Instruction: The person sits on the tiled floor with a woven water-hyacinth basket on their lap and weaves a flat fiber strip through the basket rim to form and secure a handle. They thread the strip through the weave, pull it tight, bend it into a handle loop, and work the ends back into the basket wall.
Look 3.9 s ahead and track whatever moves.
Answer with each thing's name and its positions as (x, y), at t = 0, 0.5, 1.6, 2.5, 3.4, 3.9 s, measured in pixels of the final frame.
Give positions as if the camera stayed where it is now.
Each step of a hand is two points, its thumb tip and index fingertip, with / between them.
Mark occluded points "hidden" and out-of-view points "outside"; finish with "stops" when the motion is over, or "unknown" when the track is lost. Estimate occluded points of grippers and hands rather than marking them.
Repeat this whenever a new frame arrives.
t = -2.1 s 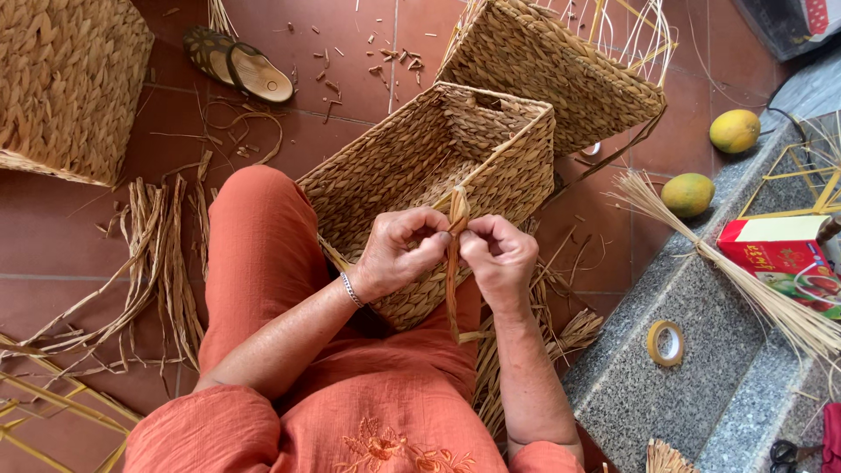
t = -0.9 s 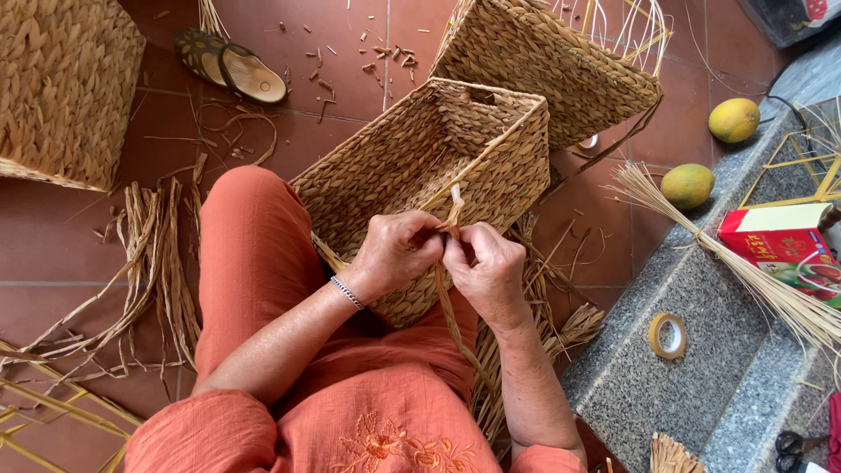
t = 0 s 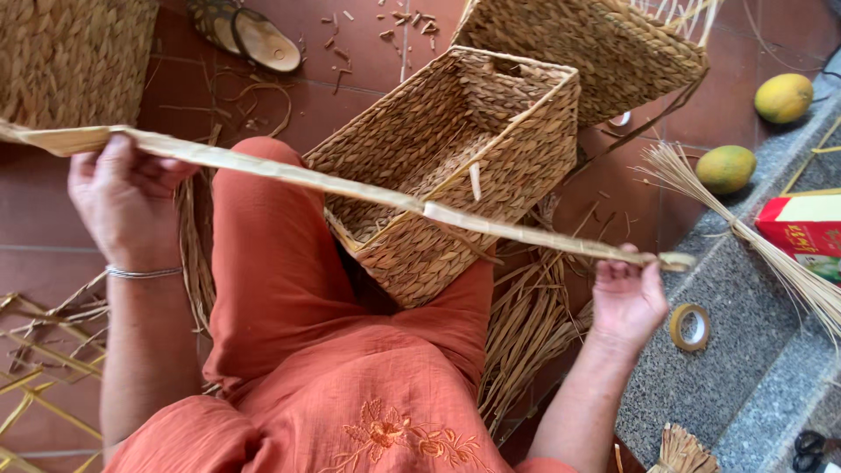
rectangular woven water-hyacinth basket: (444, 171) (444, 171) (444, 171) (444, 171) (444, 171) (474, 89)
flat tan fiber strip: (506, 231) (489, 311) (444, 288) (469, 146) (448, 249) (520, 236)
pale split-off fiber strip: (250, 164) (196, 237) (277, 249) (33, 261) (88, 240) (88, 240)
left hand: (124, 132)/(128, 135) (41, 188)/(22, 180) (220, 232)/(216, 228) (169, 210)/(138, 196) (381, 202)/(388, 203) (449, 200)/(471, 134)
right hand: (657, 260)/(645, 260) (605, 321)/(629, 328) (521, 314)/(519, 299) (504, 253)/(503, 241) (497, 275)/(504, 256) (499, 209)/(498, 203)

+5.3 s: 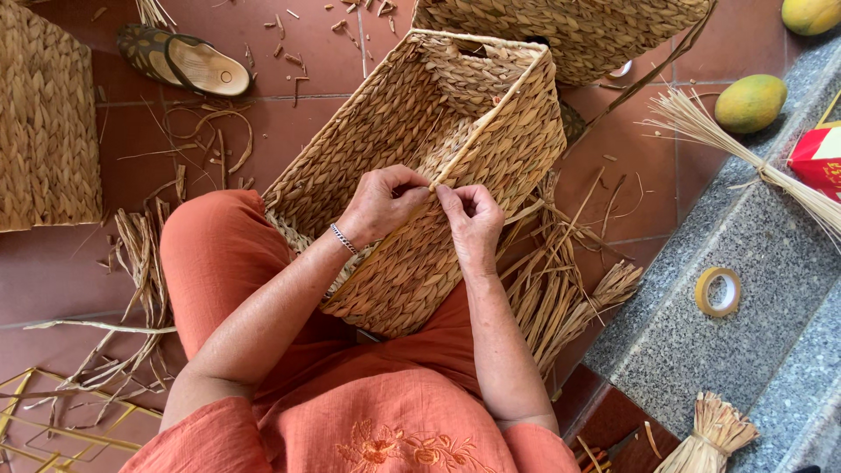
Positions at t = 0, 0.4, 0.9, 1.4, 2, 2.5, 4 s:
rectangular woven water-hyacinth basket: (418, 177) (415, 176) (412, 178) (414, 182) (415, 185) (421, 192) (423, 197)
flat tan fiber strip: (480, 217) (508, 222) (440, 186) (438, 194) (484, 245) (512, 276) (349, 151)
left hand: (424, 192)/(424, 186) (426, 194)/(430, 184) (430, 180)/(433, 182) (406, 174)/(412, 180) (426, 194)/(421, 189) (432, 197)/(420, 199) (345, 133)/(354, 137)
right hand: (442, 190)/(449, 199) (442, 190)/(450, 196) (437, 186)/(447, 191) (451, 203)/(465, 207) (499, 272)/(510, 267) (561, 338)/(564, 337) (442, 207)/(448, 207)

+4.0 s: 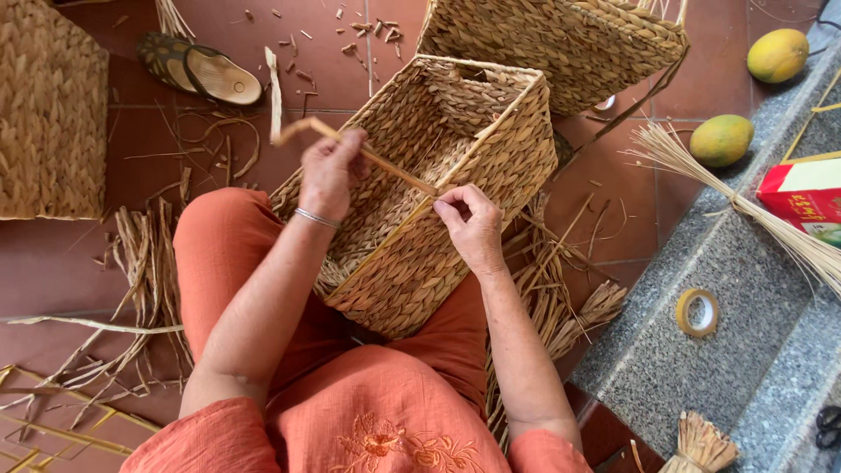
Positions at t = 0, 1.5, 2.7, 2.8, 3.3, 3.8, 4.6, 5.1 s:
flat tan fiber strip: (355, 147) (177, 94) (274, 22) (267, 15) (297, 34) (352, 16) (292, 56) (402, 151)
left hand: (351, 130)/(359, 135) outside (410, 186)/(416, 181) (413, 186)/(418, 182) (417, 191)/(419, 185) (422, 197)/(419, 192) (424, 189)/(418, 191) (428, 195)/(423, 192)
right hand: (438, 203)/(443, 203) (431, 204)/(438, 206) (436, 203)/(441, 198) (432, 202)/(441, 197) (431, 202)/(442, 197) (428, 203)/(433, 199) (428, 208)/(432, 210) (514, 337)/(487, 336)

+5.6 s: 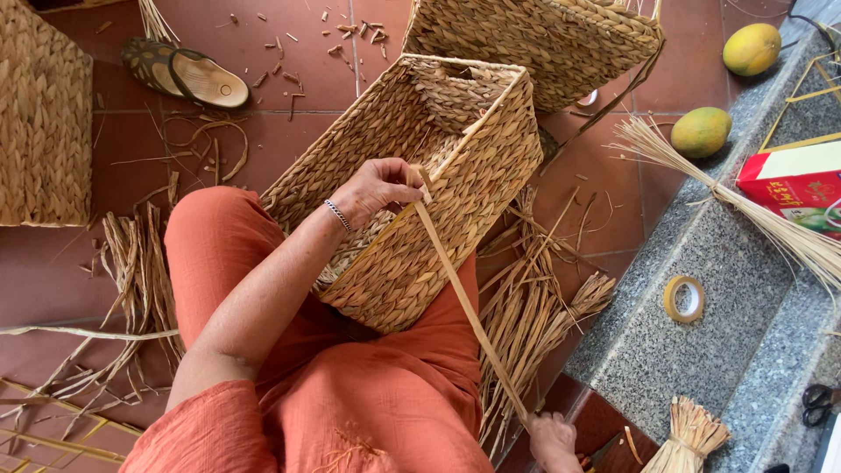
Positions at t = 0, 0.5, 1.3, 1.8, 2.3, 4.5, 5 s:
flat tan fiber strip: (467, 302) (461, 315) (444, 243) (449, 265) (435, 268) (329, 55) (367, 49)
left hand: (421, 195)/(419, 185) (436, 188)/(417, 183) (409, 203)/(408, 203) (416, 205)/(410, 199) (417, 177)/(413, 196) outside/(148, 32) (406, 186)/(405, 183)
right hand: (546, 439)/(535, 425) (542, 430)/(543, 430) (451, 263)/(452, 272) (459, 273)/(450, 292) (432, 197)/(427, 181) (422, 185)/(413, 183) (431, 192)/(431, 169)

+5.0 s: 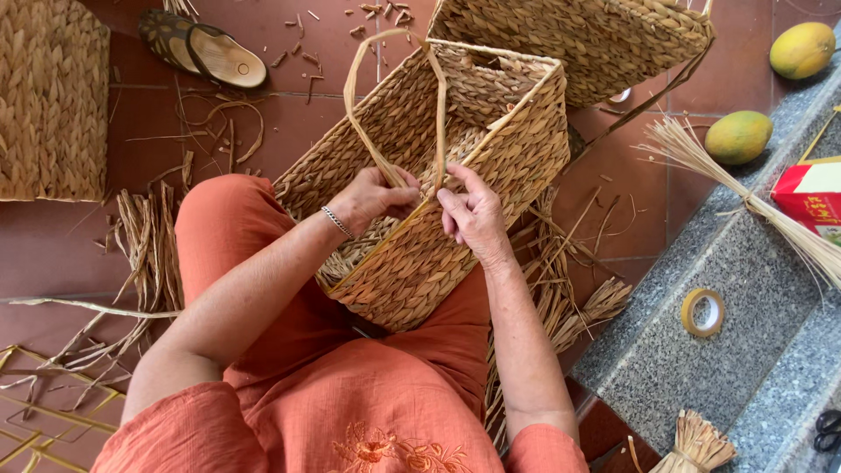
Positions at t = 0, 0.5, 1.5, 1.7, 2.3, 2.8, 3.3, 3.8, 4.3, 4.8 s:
flat tan fiber strip: (381, 35) (329, 82) (359, 80) (357, 95) (371, 92) (373, 62) (314, 10) (390, 147) (504, 296) (508, 325)
left hand: (415, 185)/(415, 181) (412, 176)/(404, 164) (417, 188)/(418, 177) (416, 191)/(421, 180) (422, 192)/(426, 181) (419, 189)/(421, 181) (351, 106)/(350, 105) (410, 160)/(410, 155) (422, 203)/(428, 191) (420, 208)/(423, 196)
right hand: (441, 194)/(443, 169) (436, 201)/(455, 188) (435, 201)/(449, 197) (435, 202)/(449, 198) (436, 205)/(444, 200) (433, 210)/(438, 209) (454, 222)/(453, 226) (556, 301)/(552, 304) (601, 408)/(598, 406) (600, 437)/(599, 451)

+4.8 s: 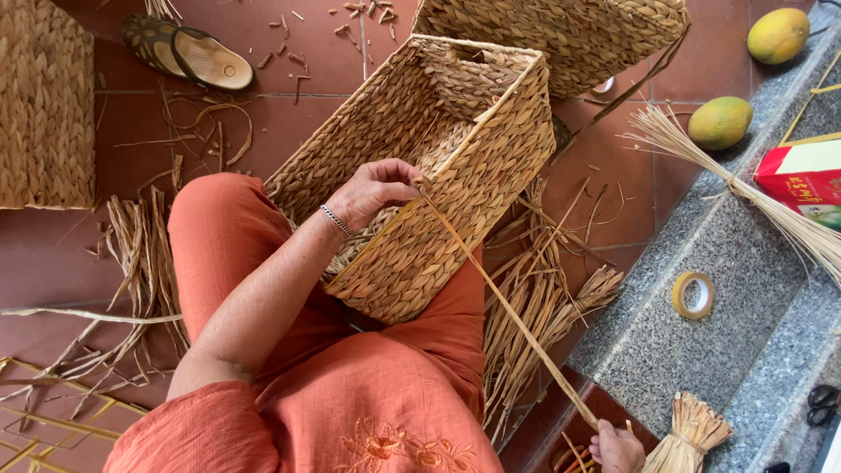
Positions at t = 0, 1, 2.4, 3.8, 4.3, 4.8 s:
flat tan fiber strip: (506, 309) (440, 231) (396, 243) (282, 73) (269, 81) (289, 51)
left hand: (415, 193)/(417, 181) (432, 190)/(415, 192) (416, 190)/(414, 186) unknown
right hand: (601, 416)/(601, 431) (441, 244)/(447, 249) (428, 190)/(421, 175) (427, 183)/(419, 178) (425, 183)/(419, 177) (427, 180)/(424, 173)

